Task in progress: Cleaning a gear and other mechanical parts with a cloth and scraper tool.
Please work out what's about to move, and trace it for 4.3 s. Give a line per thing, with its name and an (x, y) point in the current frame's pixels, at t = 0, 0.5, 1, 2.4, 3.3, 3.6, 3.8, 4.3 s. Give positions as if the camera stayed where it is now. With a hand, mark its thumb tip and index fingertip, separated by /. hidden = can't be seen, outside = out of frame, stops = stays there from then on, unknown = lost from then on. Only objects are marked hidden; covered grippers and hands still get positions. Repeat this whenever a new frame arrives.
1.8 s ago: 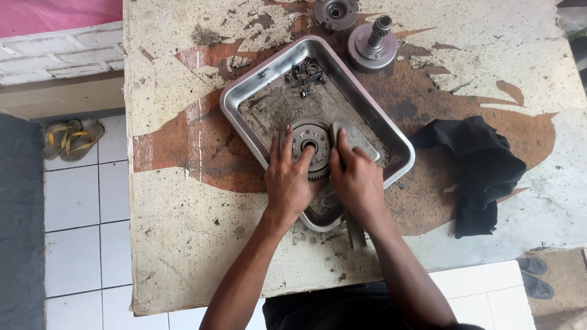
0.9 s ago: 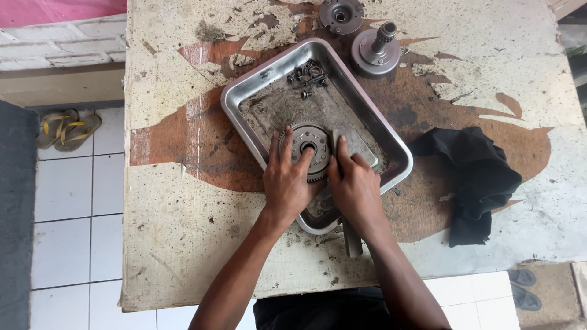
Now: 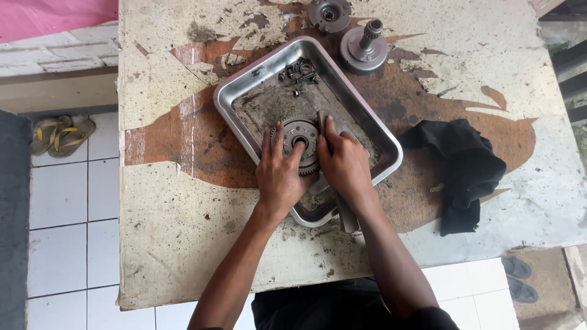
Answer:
flat metal scraper tool: (338, 171) (337, 177) (338, 199) (344, 182) (342, 174) (350, 202) (344, 168) (339, 171)
right hand: (320, 141)/(325, 120) (318, 150)/(322, 124) (323, 169)/(326, 146) (329, 151)/(333, 134) (323, 147)/(327, 124) (334, 176)/(339, 152) (329, 140)/(333, 120) (320, 144)/(323, 122)

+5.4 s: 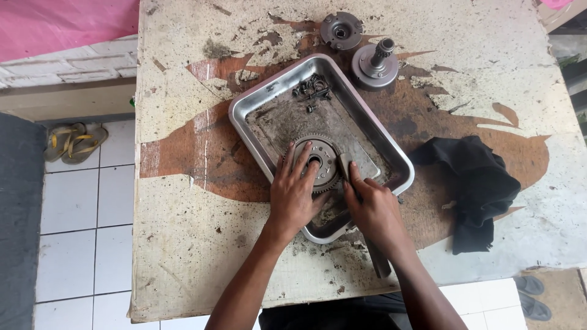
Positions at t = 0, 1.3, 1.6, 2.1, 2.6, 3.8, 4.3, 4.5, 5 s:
flat metal scraper tool: (363, 215) (357, 209) (359, 210) (362, 217) (363, 208) (410, 183) (379, 192) (383, 198) (372, 188)
flat toothed metal gear: (314, 164) (312, 162) (312, 162) (312, 161) (312, 159) (315, 173) (324, 178) stops
rectangular steel tray: (321, 148) (321, 148) (321, 148) (321, 148) (321, 148) (322, 156) (317, 159) stops
left hand: (329, 194)/(316, 167) (326, 192)/(315, 164) (325, 192)/(316, 162) (325, 192)/(316, 162) (328, 189)/(316, 161) (328, 204)/(316, 175) (362, 200)/(329, 178) (351, 200)/(327, 178) (355, 200)/(327, 179)
right hand: (346, 186)/(348, 165) (339, 182)/(342, 159) (341, 185)/(344, 160) (342, 193)/(344, 167) (347, 199)/(356, 161) (388, 188)/(389, 155) (361, 177)/(358, 150) (361, 183)/(361, 155) (348, 166)/(346, 145)

